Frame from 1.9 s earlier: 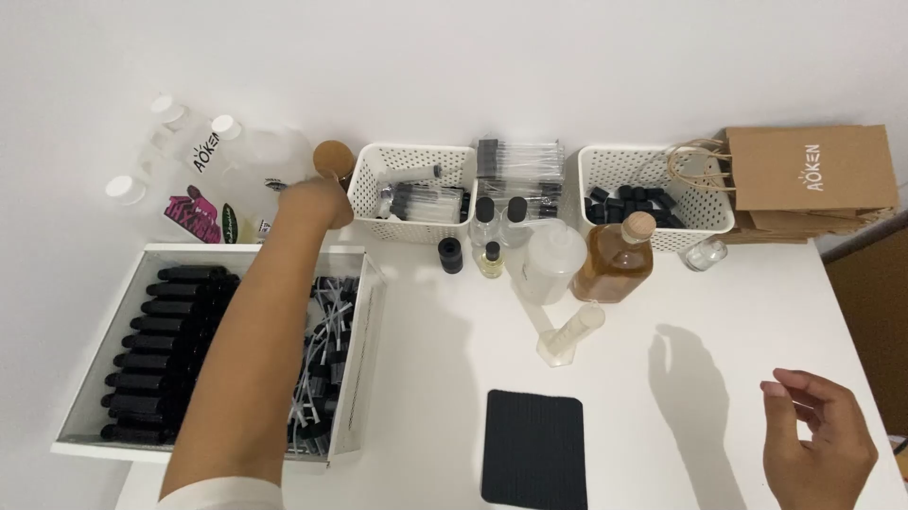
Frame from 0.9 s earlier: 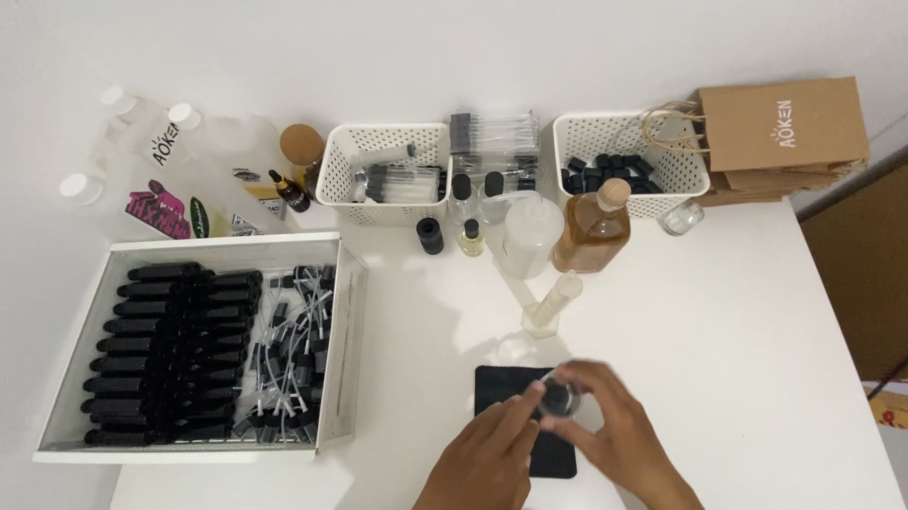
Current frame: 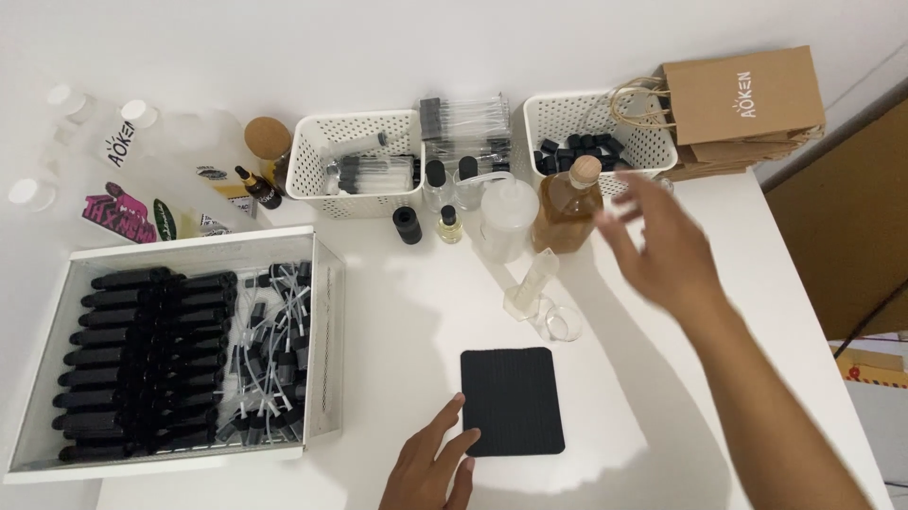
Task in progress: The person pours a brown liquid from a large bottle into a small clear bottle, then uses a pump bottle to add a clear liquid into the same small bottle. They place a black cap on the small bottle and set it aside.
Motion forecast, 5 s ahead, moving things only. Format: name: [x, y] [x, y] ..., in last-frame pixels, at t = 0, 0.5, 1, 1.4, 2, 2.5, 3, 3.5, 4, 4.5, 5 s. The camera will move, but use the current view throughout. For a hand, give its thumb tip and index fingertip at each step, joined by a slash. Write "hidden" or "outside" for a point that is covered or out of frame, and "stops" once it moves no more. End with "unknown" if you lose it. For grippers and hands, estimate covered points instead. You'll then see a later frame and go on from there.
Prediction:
square glass bottle of amber liquid: [566, 211] [566, 214] [668, 248] [554, 411] [482, 403] [466, 377] [459, 360] [457, 415] [468, 371] [461, 362] [468, 376]
wooden bottle stopper: [585, 170] [651, 173] [772, 178] [614, 390] hidden hidden hidden hidden hidden [485, 322] [492, 350]
left hand: [470, 459]/[477, 436] [469, 443]/[480, 421] [496, 414]/[509, 388] outside/[511, 371] [541, 435]/[453, 358] [525, 404]/[445, 341] [512, 406]/[450, 319] [477, 489]/[466, 338] [508, 407]/[445, 334] [494, 416]/[438, 321] [483, 449]/[470, 322]
right hand: [602, 216]/[618, 177] [582, 176]/[600, 178] [724, 166]/[747, 167] [570, 384]/[598, 364] [460, 383]/[525, 371] [463, 325]/[510, 358] [464, 317]/[501, 325] [431, 398]/[477, 377] [460, 315]/[525, 353] [465, 304]/[508, 338] [460, 330]/[511, 341]

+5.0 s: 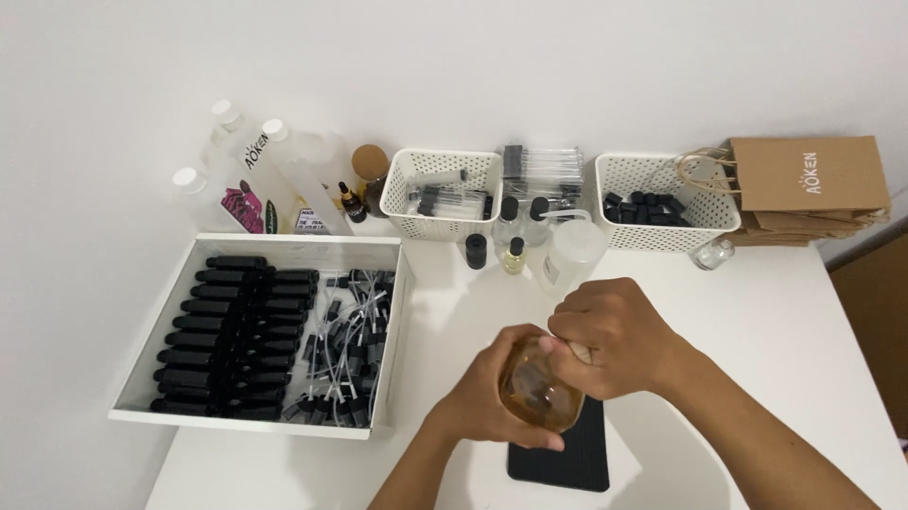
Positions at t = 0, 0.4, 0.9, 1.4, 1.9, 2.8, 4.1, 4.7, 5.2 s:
square glass bottle of amber liquid: [541, 382] [534, 366] [527, 382] [515, 387] [529, 388] [541, 390] [672, 410] [682, 407] [684, 408]
wooden bottle stopper: [579, 351] [566, 329] [621, 298] [675, 267] [637, 277] [620, 278] stops
translucent graduated cylinder: [616, 315] [616, 315] [616, 315] [616, 315] [616, 315] [616, 315] [616, 315] [531, 298] [529, 298]
left hand: [554, 446]/[546, 335] [566, 412]/[522, 325] [566, 427]/[512, 335] [553, 425]/[499, 348] [566, 431]/[512, 348] [577, 434]/[528, 348] [592, 352]/[577, 308] [528, 321]/[518, 314] [533, 326]/[524, 311]
right hand: [547, 333]/[591, 351] [529, 322]/[588, 342] [548, 323]/[571, 357] [675, 259]/[674, 263] [620, 290]/[632, 261] [636, 370]/[633, 347] [643, 455]/[718, 375] [647, 452]/[724, 373] [652, 453]/[726, 377]

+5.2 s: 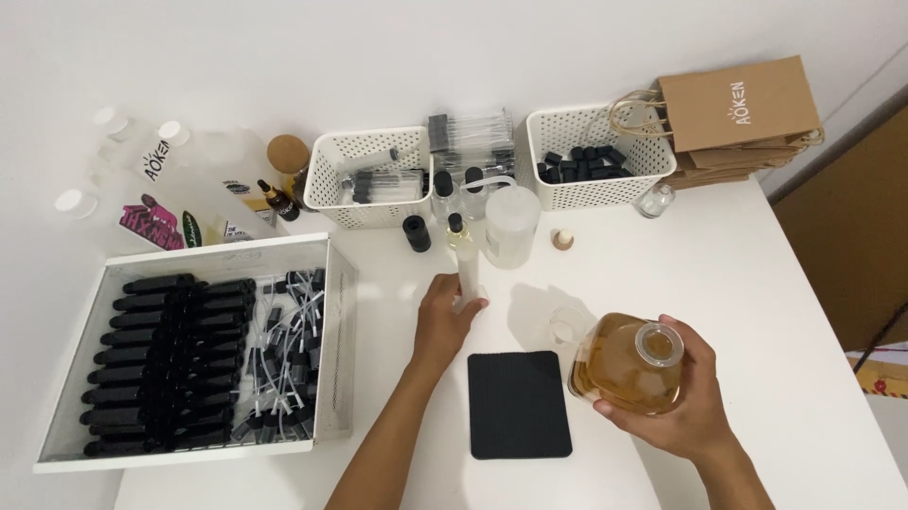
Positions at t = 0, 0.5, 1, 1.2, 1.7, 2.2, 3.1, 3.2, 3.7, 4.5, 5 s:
square glass bottle of amber liquid: [629, 364] [653, 362] [667, 369] [669, 374] [671, 370] [662, 373] [659, 369] [662, 370] [663, 372] [596, 325] [566, 305]
small clear glass beaker: [563, 329] [563, 329] [609, 270] [611, 244] [609, 237] [609, 237] hidden hidden hidden hidden hidden
translucent graduated cylinder: [467, 275] [472, 280] [472, 280] [472, 280] [472, 280] [472, 280] [472, 280] [472, 280] [472, 280] [486, 303] [492, 308]
white plastic squeeze bottle: [511, 225] [511, 225] [511, 225] [511, 225] [511, 225] [511, 223] [586, 240] [588, 238] [579, 236] stops
left hand: [481, 301]/[471, 288] [557, 360]/[534, 318] [613, 291]/[597, 257] [614, 263]/[595, 231] [565, 248]/[544, 231] [537, 237]/[479, 216] [610, 271]/[554, 229] [612, 269]/[554, 226] [482, 308]/[445, 288] [488, 332]/[482, 314] [493, 338]/[486, 317]
right hand: [603, 414]/[664, 327] [625, 410]/[692, 326] [636, 416]/[708, 334] [639, 417]/[715, 336] [641, 416]/[718, 336] [635, 420]/[706, 337] [631, 418]/[697, 334] [634, 420]/[701, 334] [636, 419]/[706, 334] [597, 379]/[606, 282] [572, 351]/[553, 268]

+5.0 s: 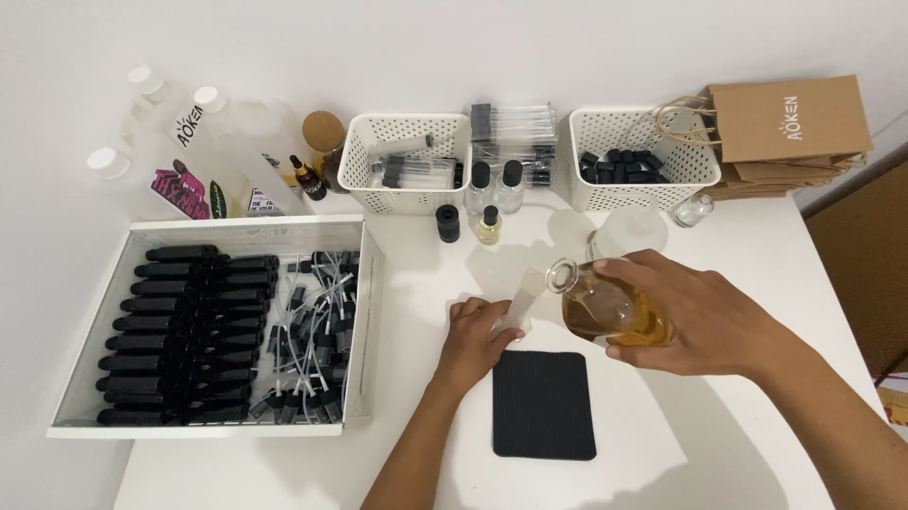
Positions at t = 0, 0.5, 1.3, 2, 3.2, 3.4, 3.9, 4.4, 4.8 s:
square glass bottle of amber liquid: [610, 305] [605, 303] [610, 304] [613, 302] [614, 301] [614, 301] [613, 300] [591, 307] [602, 311]
right hand: [613, 351]/[599, 266] [609, 350]/[588, 268] [621, 346]/[589, 266] [627, 344]/[589, 265] [628, 343]/[591, 265] [629, 343]/[591, 264] [625, 344]/[590, 262] [591, 354]/[594, 269] [586, 349]/[635, 285]

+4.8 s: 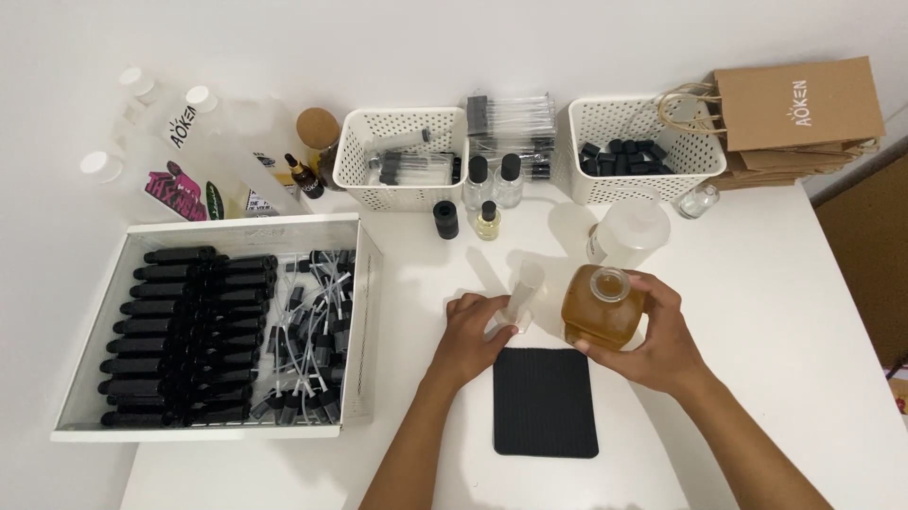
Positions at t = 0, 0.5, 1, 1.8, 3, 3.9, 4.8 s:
square glass bottle of amber liquid: [603, 307] [616, 311] [615, 308] [569, 285] [547, 235] stops
translucent graduated cylinder: [518, 302] [517, 295] [514, 295] [499, 291] [500, 297] [500, 292] [506, 290]
left hand: [509, 329]/[511, 303] [511, 329]/[508, 299] [513, 329]/[507, 298] [497, 323]/[491, 295] [492, 326]/[491, 300] [494, 326]/[493, 295] [494, 324]/[496, 293]
right hand: [587, 346]/[637, 280] [592, 349]/[652, 294] [593, 348]/[643, 288] [564, 324]/[608, 263] [552, 262]/[578, 224] [602, 260]/[673, 196] [605, 289]/[678, 217]

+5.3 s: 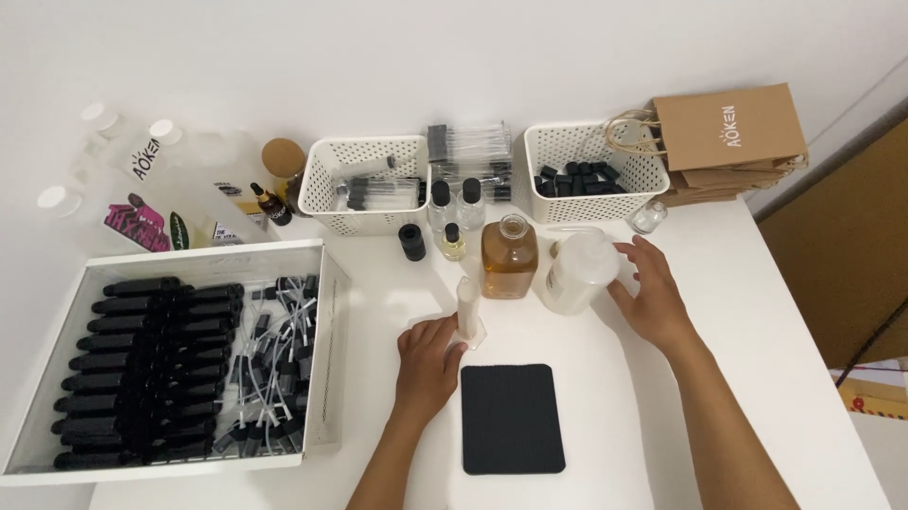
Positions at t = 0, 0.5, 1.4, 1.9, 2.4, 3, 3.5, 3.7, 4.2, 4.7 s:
wooden bottle stopper: hidden [556, 246] [556, 246] [556, 246] [556, 246] [559, 246] [562, 225] [563, 225] [622, 223] [616, 218]
small clear glass beaker: hidden [616, 244] [650, 305] [518, 328] stops
right hand: [612, 285]/[618, 249] [624, 274]/[623, 255] [640, 313]/[664, 293] [511, 347]/[516, 307] [649, 271]/[659, 258] [568, 272]/[565, 242] [568, 245]/[562, 220] [571, 245]/[562, 221] [620, 224]/[629, 220] [619, 292]/[614, 236]

